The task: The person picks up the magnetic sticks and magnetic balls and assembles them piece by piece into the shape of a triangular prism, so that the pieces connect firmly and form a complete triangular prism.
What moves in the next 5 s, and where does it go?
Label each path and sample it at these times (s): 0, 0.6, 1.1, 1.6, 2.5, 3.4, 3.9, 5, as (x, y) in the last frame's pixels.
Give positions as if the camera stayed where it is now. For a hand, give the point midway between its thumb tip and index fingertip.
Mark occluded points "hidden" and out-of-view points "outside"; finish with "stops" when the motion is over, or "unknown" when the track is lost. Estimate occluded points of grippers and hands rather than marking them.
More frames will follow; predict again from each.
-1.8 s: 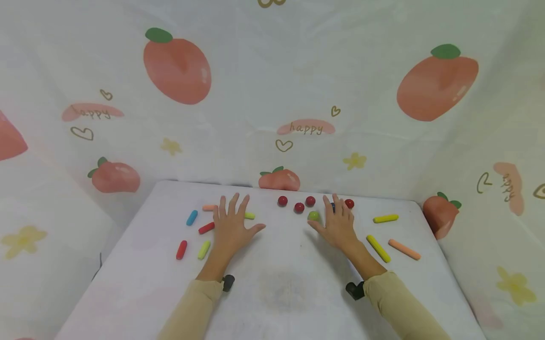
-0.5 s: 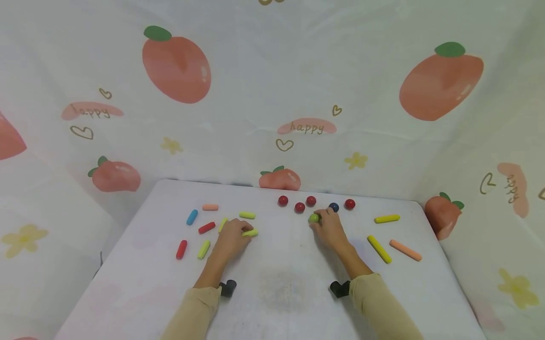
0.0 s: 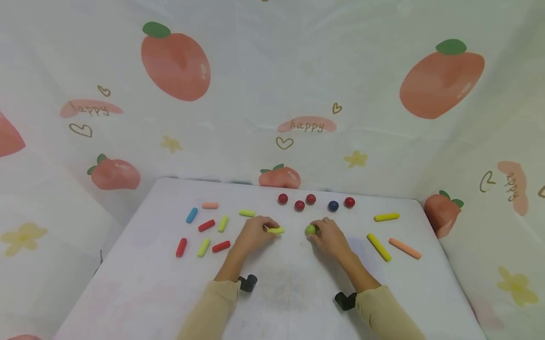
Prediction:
short lime magnetic stick: (275, 230) (294, 234) (297, 236) (303, 239) stops
red magnetic ball: (283, 198) (283, 198) (283, 198) (283, 198) (278, 203) (288, 236) stops
short lime magnetic stick: (247, 213) (247, 213) (247, 213) (247, 213) (247, 213) (247, 213) hidden (269, 209)
left hand: (275, 233) (293, 237) (295, 237) (281, 199) (276, 203) (287, 239) (266, 221) (266, 212)
right hand: (308, 233) (305, 238) (307, 241) (312, 243) stops

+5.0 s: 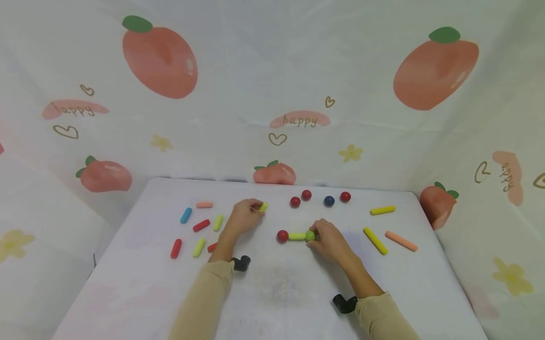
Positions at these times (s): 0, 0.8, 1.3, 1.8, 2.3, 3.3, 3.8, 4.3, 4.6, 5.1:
green magnetic ball: (310, 236) (310, 235) (309, 236) (308, 239) (308, 239) (308, 239) (309, 243) (302, 246) (284, 242) (274, 232)
short lime magnetic stick: (297, 236) (297, 235) (296, 237) (294, 238) (295, 238) (295, 238) (295, 240) (291, 237) (285, 229) (282, 221)
red magnetic ball: (282, 236) (282, 236) (282, 238) (281, 236) (280, 235) (281, 235) (281, 234) (280, 228) (284, 216) (290, 212)
short lime magnetic stick: (263, 207) (290, 219) (287, 225) (286, 224) (286, 224) (289, 223) (290, 225) (293, 224) (296, 223) (298, 222)
red magnetic ball: (295, 202) (295, 202) (295, 202) (295, 202) (293, 202) (300, 214) (299, 214) (306, 218) (308, 229) (307, 231)
left hand: (261, 210) (289, 222) (283, 230) (281, 239) (281, 239) (280, 236) (281, 236) (278, 230) (283, 237) (274, 233)
right hand: (307, 240) (307, 240) (306, 240) (303, 227) (292, 205) (300, 214) (298, 215) (302, 220) (304, 233) (302, 235)

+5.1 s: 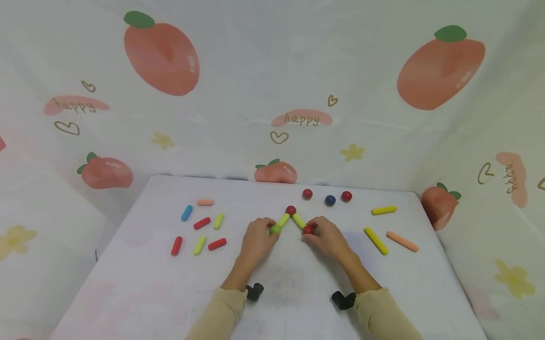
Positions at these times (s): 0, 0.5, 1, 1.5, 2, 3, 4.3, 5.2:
short lime magnetic stick: (219, 220) (220, 220) (222, 219) (234, 219) (293, 228) (293, 231) stops
short red magnetic stick: (217, 244) (217, 244) (217, 244) (217, 244) (217, 244) (217, 244) (219, 243) (276, 221)
left hand: (274, 231) (236, 215) (219, 219) (233, 221) (289, 231) (274, 231) (221, 241) (277, 223)

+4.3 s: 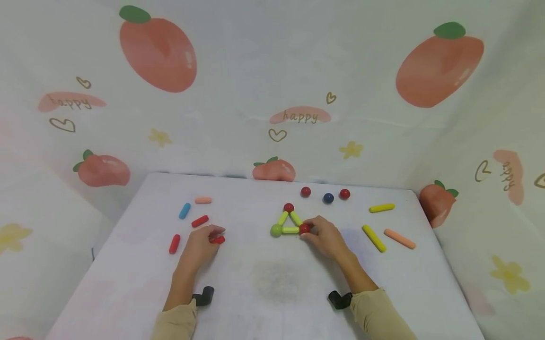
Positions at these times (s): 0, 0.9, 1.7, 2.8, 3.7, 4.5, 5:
green magnetic ball: (276, 230) (276, 230) hidden (277, 233) hidden (275, 218) (285, 207)
red magnetic ball: (289, 208) (289, 208) (289, 208) (289, 208) hidden (302, 218) (302, 226)
short lime magnetic stick: (295, 218) (295, 218) (295, 218) (295, 218) hidden (294, 229) (289, 228)
red magnetic ball: (304, 229) (304, 228) (304, 229) (304, 232) hidden (286, 240) (275, 229)
short lime magnetic stick: (290, 230) (290, 230) (290, 230) (290, 230) (290, 230) (280, 227) (280, 218)
short red magnetic stick: (217, 241) (274, 219) (277, 224) (277, 224) (277, 226) (276, 211) (286, 202)
red magnetic ball: (306, 192) (306, 192) (306, 192) (301, 197) (279, 218) (278, 204) (286, 195)
left hand: (219, 239) (276, 221) (276, 233) (276, 232) (275, 232) (268, 221) (273, 230)
right hand: (300, 232) (300, 232) (300, 225) (298, 197) (277, 217) (298, 221) (298, 228)

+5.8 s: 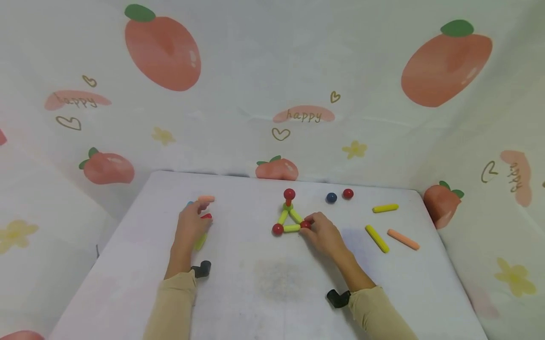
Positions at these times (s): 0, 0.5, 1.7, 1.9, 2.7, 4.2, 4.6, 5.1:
red magnetic ball: (305, 225) (305, 225) (305, 226) (305, 225) (305, 227) hidden (305, 214) (305, 214)
short lime magnetic stick: (291, 228) (291, 228) (291, 228) (291, 228) (291, 228) (291, 228) (301, 222) (301, 221)
red magnetic ball: (278, 229) (278, 229) (278, 229) (279, 231) (278, 229) (279, 230) (291, 235) (291, 234)
short red magnetic stick: (206, 217) (212, 208) (278, 222) (278, 224) (277, 224) (279, 225) (293, 230) (293, 230)
dark blue magnetic ball: (331, 197) (331, 197) (331, 197) (331, 197) (331, 197) (280, 216) (295, 222) (294, 221)
left hand: (205, 211) (210, 206) (278, 223) (277, 229) (276, 231) (276, 232) (277, 234) (275, 211)
right hand: (300, 228) (301, 228) (301, 228) (301, 228) (329, 196) (292, 218) (303, 214) (290, 241)

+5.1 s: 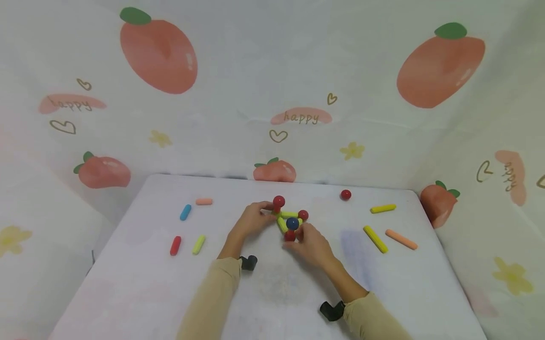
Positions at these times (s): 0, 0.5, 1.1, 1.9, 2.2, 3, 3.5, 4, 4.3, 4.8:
red magnetic ball: (303, 215) (284, 202) stops
short lime magnetic stick: (299, 223) (291, 211) (291, 211) (291, 211) (291, 211) (291, 211) hidden hidden hidden hidden
red magnetic ball: (290, 236) (299, 221) (299, 222) (299, 222) (299, 222) (299, 222) (299, 222) (299, 222) (299, 222) hidden
short red magnetic stick: (291, 231) (301, 215) (301, 215) (301, 215) (301, 215) hidden hidden hidden hidden (301, 217)
dark blue magnetic ball: (292, 223) (303, 206) stops
long yellow magnetic stick: (376, 239) (376, 239) (376, 239) (369, 231) (350, 219) (286, 198) (287, 211) stops
left hand: (273, 213) (270, 222) stops
right hand: (289, 243) (299, 224) (338, 218) (364, 232) (347, 218) (281, 197) (284, 213) (281, 216) (284, 210) (292, 221)

